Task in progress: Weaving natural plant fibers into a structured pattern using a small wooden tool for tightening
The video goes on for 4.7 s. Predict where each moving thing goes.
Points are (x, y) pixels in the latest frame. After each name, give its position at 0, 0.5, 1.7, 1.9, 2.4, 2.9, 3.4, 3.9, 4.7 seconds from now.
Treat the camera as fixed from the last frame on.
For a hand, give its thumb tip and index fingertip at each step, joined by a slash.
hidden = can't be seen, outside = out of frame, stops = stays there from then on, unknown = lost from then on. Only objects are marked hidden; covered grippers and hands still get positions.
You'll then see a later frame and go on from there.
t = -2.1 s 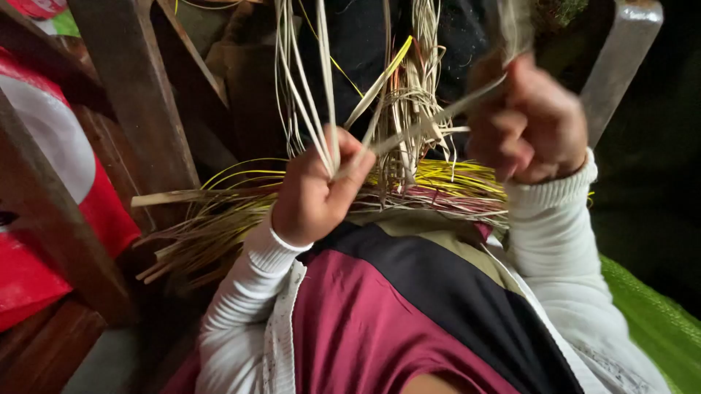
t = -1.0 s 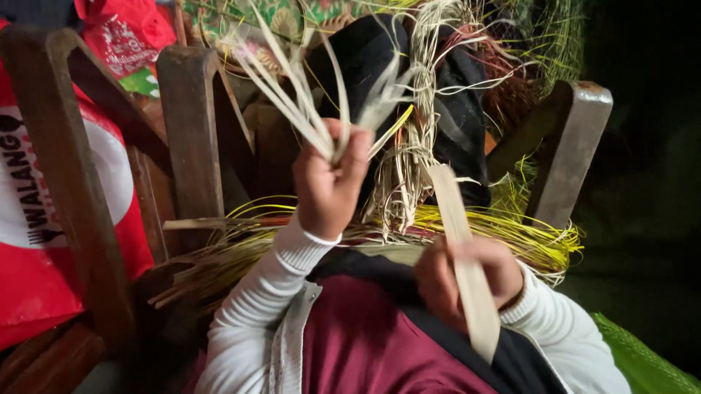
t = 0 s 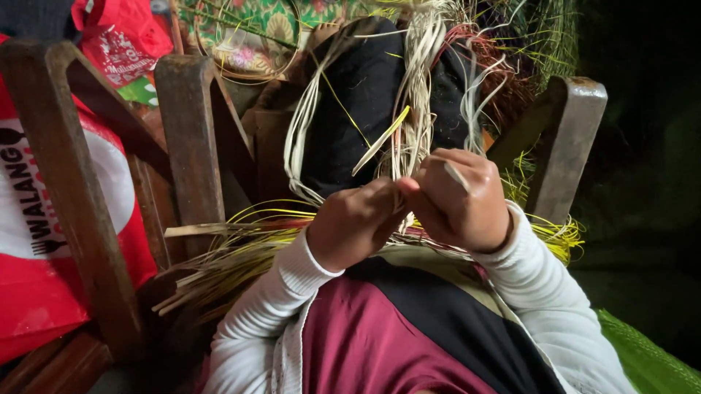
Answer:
flat wooden scraper: (455, 178) (501, 99) (480, 156) (524, 98) (475, 186) (504, 96) (487, 62) (472, 239) (556, 115)
bunch of pale fiber strips: (399, 192) (409, 194) (423, 190) (427, 197) (420, 188) (386, 176) (381, 185) (371, 179) (373, 183)
left hand: (413, 208)/(405, 205) (415, 208)/(396, 218) (421, 206)/(428, 192) (435, 213)/(415, 218) (420, 214)/(423, 205) (399, 188)/(382, 197) (403, 188)/(395, 201) (399, 182)/(414, 186) (402, 192)/(391, 199)
right hand: (405, 183)/(421, 201) (462, 96)/(482, 115) (437, 157)/(448, 178) (472, 94)/(479, 122) (423, 185)/(439, 199) (452, 126)/(433, 120) (457, 62)/(475, 94) (448, 242)/(402, 168) (499, 131)/(485, 140)

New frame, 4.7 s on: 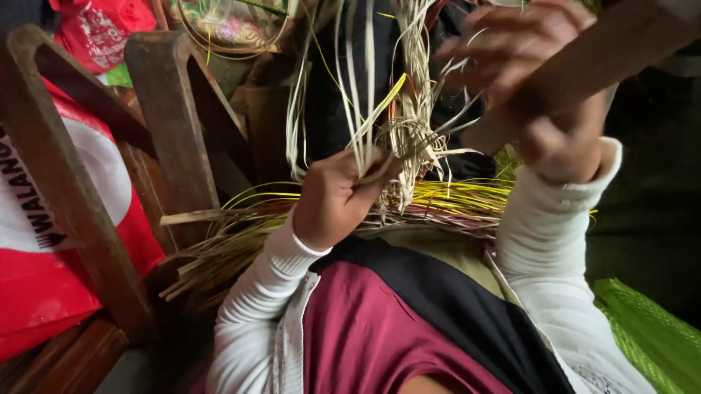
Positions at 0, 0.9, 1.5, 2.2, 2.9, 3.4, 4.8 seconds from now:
flat wooden scraper: (570, 74) (493, 156) (459, 79) (419, 139) (437, 69) hidden (435, 154)
bunch of pale fiber strips: (365, 162) (372, 166) (383, 171) (373, 166) (388, 145) (340, 152) (351, 150)
left hand: (396, 171)/(384, 178) (397, 176)/(390, 177) (383, 180)/(381, 172) (386, 172)/(401, 135) (383, 158)/(374, 167) (366, 146)/(367, 164) (377, 136)/(383, 145)
right hand: (502, 98)/(487, 109) (432, 168)/(414, 169) (416, 80)/(438, 102) (393, 117)/(423, 145) (396, 75)/(439, 111) unknown

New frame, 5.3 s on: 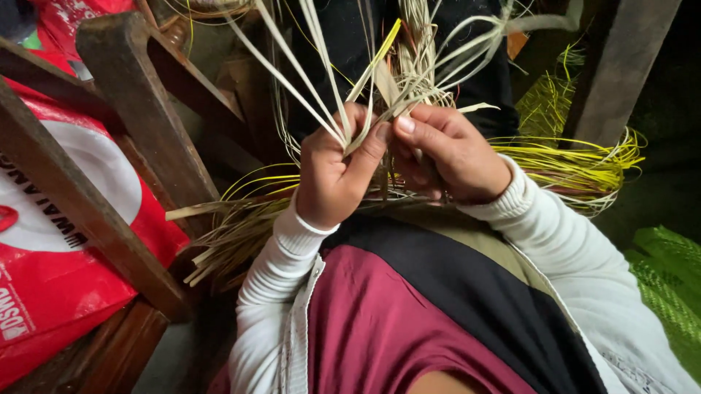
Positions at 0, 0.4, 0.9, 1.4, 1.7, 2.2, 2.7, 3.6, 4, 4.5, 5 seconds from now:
flat wooden scraper: (405, 126) (483, 103) (410, 125) (518, 65) (500, 154) (459, 63) (378, 90) (427, 20) (394, 85) (371, 33) (426, 44)
bunch of pale fiber strips: (350, 137) (326, 140) (352, 147) (309, 135) (296, 135) (349, 137) (352, 152) (211, 146) (323, 109) (359, 156) (357, 226)
left hand: (382, 128)/(376, 139) (366, 134)/(357, 150) (388, 145)/(370, 160) (346, 130)/(354, 137) (330, 117)/(343, 119) (379, 151)/(373, 157) (371, 149)/(367, 141) (223, 142)/(239, 91) (376, 121)/(389, 107) (378, 148)/(374, 162) (380, 230)/(367, 247)
right hand: (398, 122)/(405, 149) (491, 54)/(488, 106) (404, 126)/(408, 151) (523, 73)/(516, 43) (506, 165)/(512, 136) (399, 138)/(400, 125) (344, 111)/(357, 68) (390, 31)/(425, 31) (371, 93)/(412, 88) (353, 48)/(387, 53) outside/(417, 11)

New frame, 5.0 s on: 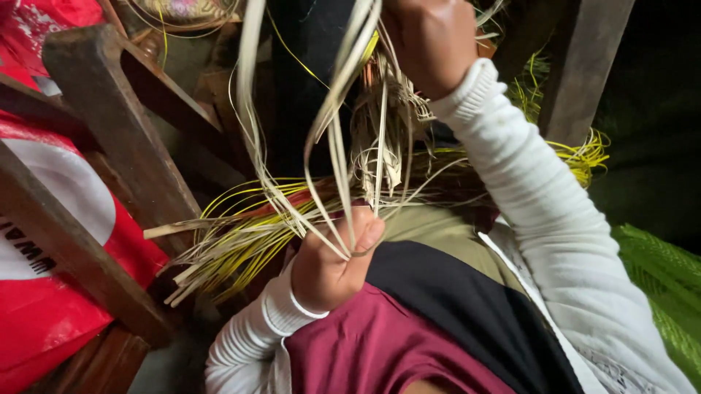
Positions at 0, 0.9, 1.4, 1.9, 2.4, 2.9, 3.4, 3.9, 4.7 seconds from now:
flat wooden scraper: (408, 59) (549, 86) (398, 131) (414, 144) (376, 161) (438, 129) (363, 161) (404, 131) (419, 88)
bunch of pale fiber strips: (348, 235) (310, 135) (326, 162) (319, 180) (327, 184) (307, 196) (318, 195) (321, 201) (309, 190)
left hand: (372, 238)/(360, 256) (329, 115)/(362, 120) (357, 151)/(376, 158) (355, 170)/(363, 191) (357, 176)/(361, 192) (341, 188)/(339, 214) (351, 189)/(350, 211) (349, 206)/(354, 194) (341, 179)/(336, 188)
right hand: outside/(394, 25) (529, 81)/(498, 39) (388, 150)/(390, 145) (404, 110)/(411, 163) (376, 172)/(362, 169) (430, 93)/(431, 138) (354, 162)/(364, 207) (393, 132)/(412, 152) (448, 94)/(416, 127)

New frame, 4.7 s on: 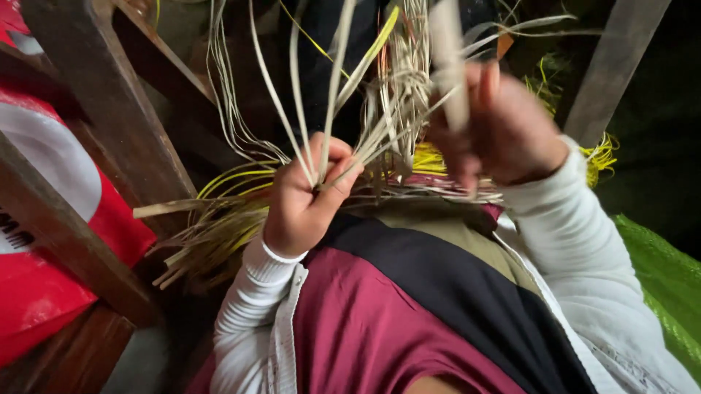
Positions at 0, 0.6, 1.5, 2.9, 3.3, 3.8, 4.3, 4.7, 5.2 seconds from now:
flat wooden scraper: (451, 71) (396, 151) (406, 159) (387, 138) (420, 85) (481, 96) (447, 172) (399, 147) (506, 78)
bunch of pale fiber strips: (319, 175) (341, 178) (336, 182) (334, 159) (331, 195) (306, 166) (304, 166) (346, 177) (308, 178)
left hand: (354, 165)/(348, 174) (377, 170)/(379, 175) (378, 174)/(373, 179) (373, 143)/(368, 145) (373, 178)/(368, 186) (339, 146)/(340, 155) (331, 141)/(338, 149) (386, 160)/(385, 165) (350, 165)/(352, 168)
right hand: (487, 79)/(441, 114) (389, 161)/(381, 163) (397, 146)/(404, 179) (412, 179)/(381, 138) (435, 125)/(426, 62) (465, 143)/(439, 71) (448, 182)/(453, 186) (398, 137)/(406, 174) (540, 47)/(482, 71)

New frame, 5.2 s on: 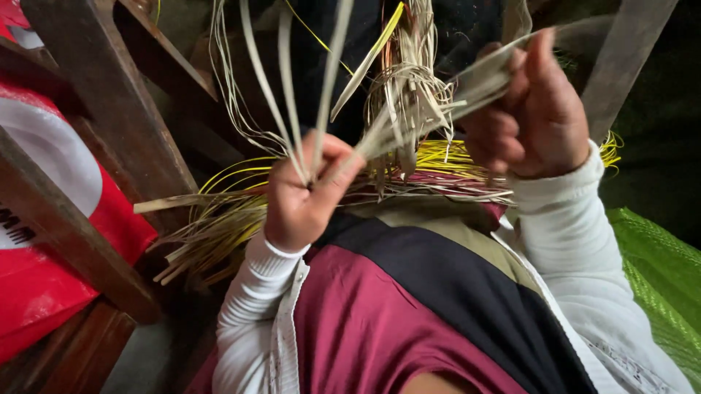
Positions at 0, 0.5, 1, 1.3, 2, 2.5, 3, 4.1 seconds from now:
flat wooden scraper: (513, 71) (391, 144) (457, 93) (415, 99) (400, 165) (416, 187) (404, 144) (408, 152)
bunch of pale fiber strips: (310, 173) (337, 181) (299, 174) (348, 158) (367, 195) (325, 194) (319, 190) (350, 182)
left hand: (353, 160)/(355, 163) (375, 170)/(370, 169) (333, 176)/(364, 155) (377, 158)/(382, 133) (393, 221)/(394, 194) (374, 199)/(373, 210) (360, 186)/(364, 200) (390, 182)/(385, 185)
right hand: (548, 39)/(489, 64) (388, 158)/(390, 179) (453, 106)/(456, 130) (402, 125)/(446, 136) (401, 198)/(393, 182) (408, 161)/(416, 202) (405, 153)/(387, 153) (406, 159)/(400, 178)

